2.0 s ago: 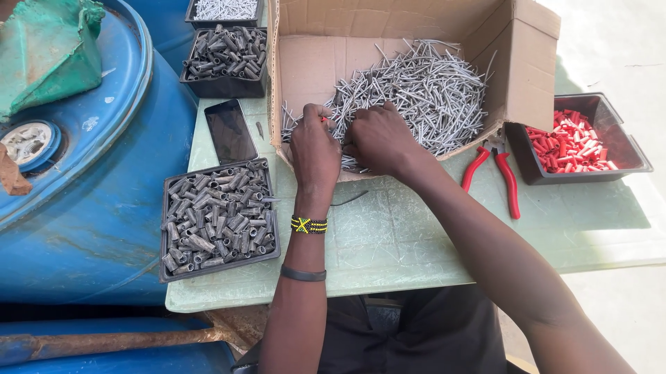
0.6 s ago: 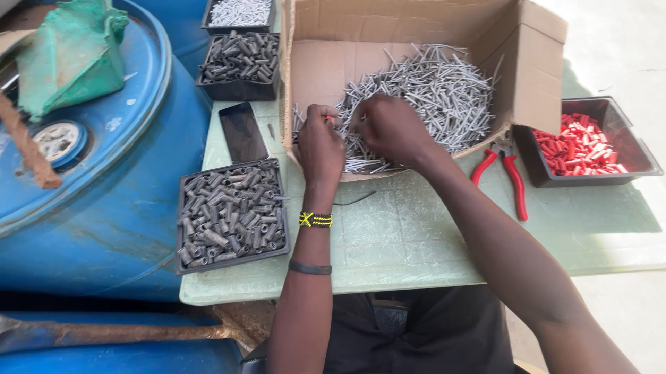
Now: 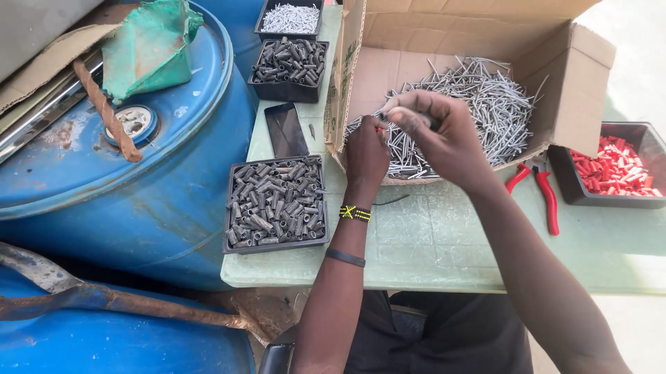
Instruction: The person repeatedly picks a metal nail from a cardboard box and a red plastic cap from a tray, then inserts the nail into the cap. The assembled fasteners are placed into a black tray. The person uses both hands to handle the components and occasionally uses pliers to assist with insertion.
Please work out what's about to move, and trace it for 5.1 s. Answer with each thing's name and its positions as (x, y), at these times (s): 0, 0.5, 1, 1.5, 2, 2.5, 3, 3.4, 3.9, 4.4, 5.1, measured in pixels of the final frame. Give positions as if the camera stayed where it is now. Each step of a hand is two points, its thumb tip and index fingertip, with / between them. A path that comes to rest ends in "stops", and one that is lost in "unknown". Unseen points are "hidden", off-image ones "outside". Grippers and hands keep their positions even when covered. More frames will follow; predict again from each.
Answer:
small red plastic cap: (380, 130) (383, 133) (386, 135) hidden hidden hidden (377, 150) (377, 150) (377, 150) (377, 150) (384, 138)
short dark grey plastic sleeve: (383, 115) (281, 207) hidden hidden hidden hidden hidden hidden hidden hidden hidden
left hand: (380, 136)/(382, 128) (384, 138)/(386, 136) (384, 139)/(388, 137) (389, 140)/(391, 137) (389, 146)/(390, 133) (425, 130)/(417, 132) (363, 113)/(370, 114) (359, 116)/(367, 113) (354, 115)/(363, 112) (356, 119)/(364, 115) (357, 125)/(367, 120)
right hand: (385, 118)/(379, 116) (279, 212)/(278, 198) (265, 182)/(240, 191) (248, 183)/(221, 182) (239, 175)/(232, 174) (430, 145)/(428, 118) (639, 114)/(639, 103) (632, 132)/(617, 116) (392, 152)/(383, 134) (392, 142)/(386, 141) (391, 142)/(392, 134)

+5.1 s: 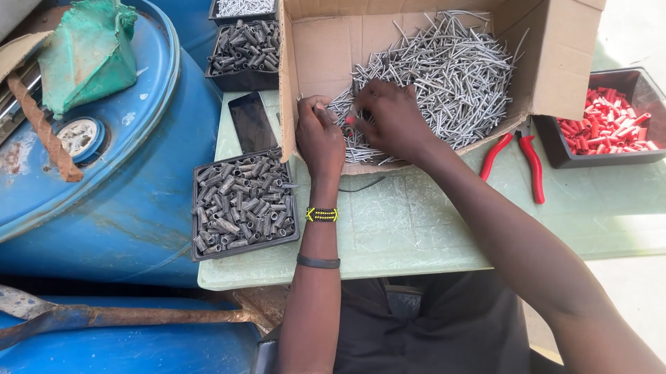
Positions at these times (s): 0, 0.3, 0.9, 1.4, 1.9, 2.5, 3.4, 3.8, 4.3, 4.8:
small red plastic cap: (351, 121) (362, 87) (367, 67) (647, 42) hidden hidden hidden hidden hidden hidden
short dark grey plastic sleeve: hidden hidden hidden hidden (356, 113) (230, 226) hidden hidden hidden hidden
left hand: (318, 109)/(329, 103) (341, 128)/(347, 121) (342, 125)/(347, 121) (340, 120)/(342, 113) (345, 105)/(348, 101) (362, 118)/(351, 114) (335, 124)/(345, 106) (317, 115)/(328, 95) (321, 128)/(332, 101) (331, 133)/(340, 127)
right hand: (357, 124)/(358, 115) (363, 92)/(364, 87) (368, 71)/(366, 71) (640, 59)/(637, 46) (388, 128)/(377, 108) (246, 225)/(238, 218) (351, 130)/(344, 117) (349, 157)/(349, 138) (359, 104)/(364, 85) (380, 90)/(365, 60)

